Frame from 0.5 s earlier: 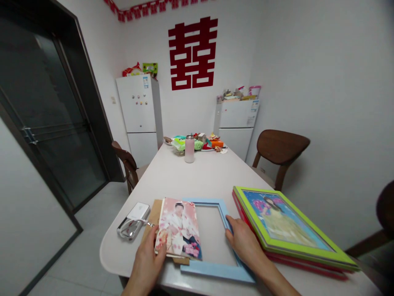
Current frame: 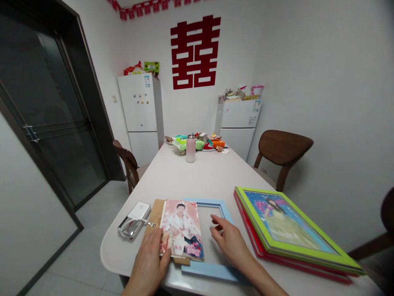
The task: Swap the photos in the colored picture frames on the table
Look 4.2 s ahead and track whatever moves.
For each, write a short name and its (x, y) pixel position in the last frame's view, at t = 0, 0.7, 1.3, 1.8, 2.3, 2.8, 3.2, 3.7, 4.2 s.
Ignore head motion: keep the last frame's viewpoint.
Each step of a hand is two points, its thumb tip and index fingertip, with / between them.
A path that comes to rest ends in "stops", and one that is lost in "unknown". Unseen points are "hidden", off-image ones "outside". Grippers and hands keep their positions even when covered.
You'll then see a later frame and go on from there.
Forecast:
brown backing board with stand: (158, 228) (158, 228) (158, 228) (158, 228) (164, 228) (165, 217) (204, 230) (207, 231) (207, 231)
pink portrait photo with cream back: (182, 229) (186, 205) (213, 230) (211, 233) (213, 234) (213, 234) hidden hidden hidden
left hand: (167, 247)/(166, 230) (181, 222)/(184, 212) (200, 259)/(199, 234) (204, 262)/(205, 244) (152, 253)/(151, 230) (155, 242)/(155, 224) (192, 259)/(195, 239) (196, 258)/(200, 245) (207, 280)/(204, 257)
right hand: (214, 227)/(210, 215) (202, 213)/(199, 210) (223, 216)/(216, 210) (218, 221)/(221, 217) (182, 240)/(182, 222) (181, 240)/(174, 220) (224, 251)/(213, 234) (226, 254)/(213, 238) (224, 226)/(220, 229)

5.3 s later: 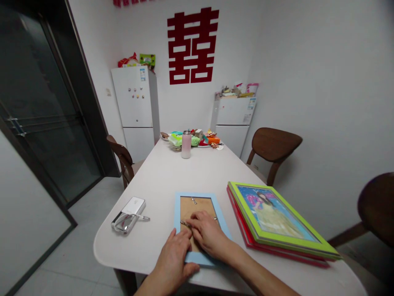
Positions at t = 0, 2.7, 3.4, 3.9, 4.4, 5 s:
light blue picture frame: (201, 225) (252, 199) (279, 209) (218, 185) (197, 175) (197, 178)
pink portrait photo with cream back: hidden (259, 195) (280, 207) (220, 183) (198, 174) hidden
lime green picture frame: (275, 215) (275, 215) (269, 220) (216, 194) (198, 183) (196, 179)
red picture frame: (271, 230) (271, 230) (264, 229) (216, 202) (198, 190) (197, 189)
left hand: (196, 267)/(196, 244) (237, 206)/(214, 183) (269, 247)/(262, 214) (203, 207)/(204, 189) (180, 178)/(178, 176) (221, 169)/(199, 141)

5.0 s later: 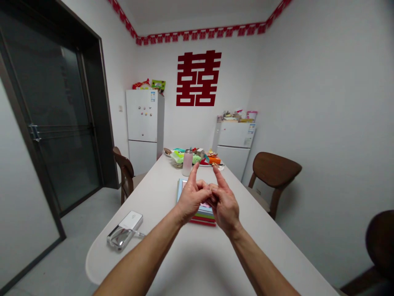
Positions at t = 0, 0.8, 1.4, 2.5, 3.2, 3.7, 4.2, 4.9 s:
light blue picture frame: (195, 197) (195, 197) (194, 200) (204, 269) (201, 264) stops
left hand: (216, 191)/(199, 163) (182, 165)/(198, 187) (189, 208)/(192, 209) outside outside unknown
right hand: (212, 187)/(215, 167) (222, 169)/(214, 192) (196, 222)/(193, 215) (223, 257)/(224, 238) (222, 255)/(217, 250) (200, 234)/(196, 231) (198, 235)/(194, 230) (184, 258)/(183, 259)

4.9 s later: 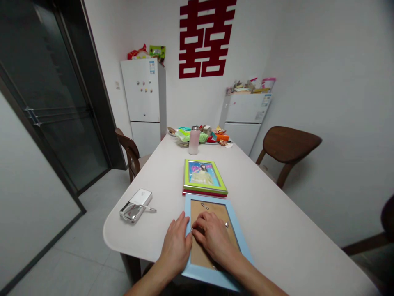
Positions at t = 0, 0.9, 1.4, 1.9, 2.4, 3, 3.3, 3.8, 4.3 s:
light blue picture frame: (213, 234) (213, 234) (213, 234) (213, 234) (233, 240) (241, 245) (235, 241) stops
brown backing board with stand: (212, 233) (212, 233) (224, 234) (175, 224) (176, 226) (170, 225) stops
pink portrait photo with cream back: hidden hidden hidden (228, 239) (228, 239) (227, 234) (197, 226) (195, 232) (198, 233)
left hand: (187, 233)/(189, 218) (196, 236)/(192, 217) (203, 236)/(197, 216) (168, 213)/(170, 209) (159, 215)/(156, 201) (254, 238)/(229, 200) (192, 212)/(190, 190) (172, 226)/(173, 208) (188, 238)/(188, 216)
right hand: (195, 229)/(194, 230) (220, 261)/(217, 261) (229, 239)/(222, 227) (230, 222)/(228, 213) (249, 229)/(246, 215) (242, 215)/(246, 195) (249, 222)/(249, 206) (250, 226)/(249, 218) (221, 228)/(221, 213)

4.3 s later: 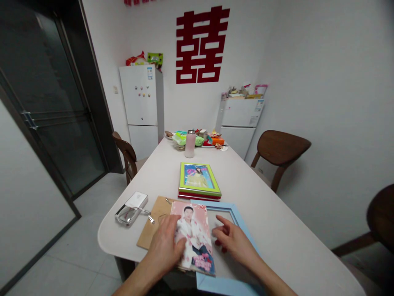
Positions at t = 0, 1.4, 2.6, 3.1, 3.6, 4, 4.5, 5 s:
brown backing board with stand: (159, 224) (159, 224) (165, 229) (217, 238) stops
pink portrait photo with cream back: (192, 234) (226, 239) (222, 240) hidden hidden hidden hidden hidden
left hand: (181, 240)/(182, 218) outside/(217, 254) (154, 266)/(159, 231) (218, 287)/(211, 244) (220, 274)/(217, 247) outside/(218, 250) (224, 292)/(212, 248) (221, 293)/(210, 251)
right hand: (214, 229)/(216, 215) (235, 221)/(231, 209) (178, 254)/(170, 223) (244, 269)/(225, 243) (246, 268)/(230, 245) (242, 235)/(235, 228) (235, 251)/(225, 243) (230, 279)/(217, 270)

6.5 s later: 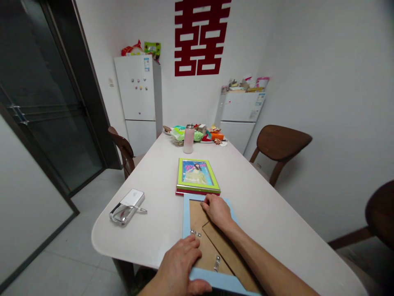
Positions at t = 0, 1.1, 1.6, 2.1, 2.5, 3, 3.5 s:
light blue picture frame: (214, 238) (268, 221) (284, 223) (275, 220) (284, 229) stops
pink portrait photo with cream back: hidden (290, 221) (286, 221) (276, 218) (284, 228) stops
lime green picture frame: (196, 173) (196, 173) (196, 173) (196, 173) (195, 174) (222, 212) (222, 230)
left hand: (213, 295)/(203, 257) (263, 243)/(238, 209) (249, 239)/(242, 215) (226, 217)/(221, 204) (188, 186)/(189, 185) (201, 202)/(197, 197) (229, 287)/(243, 269)

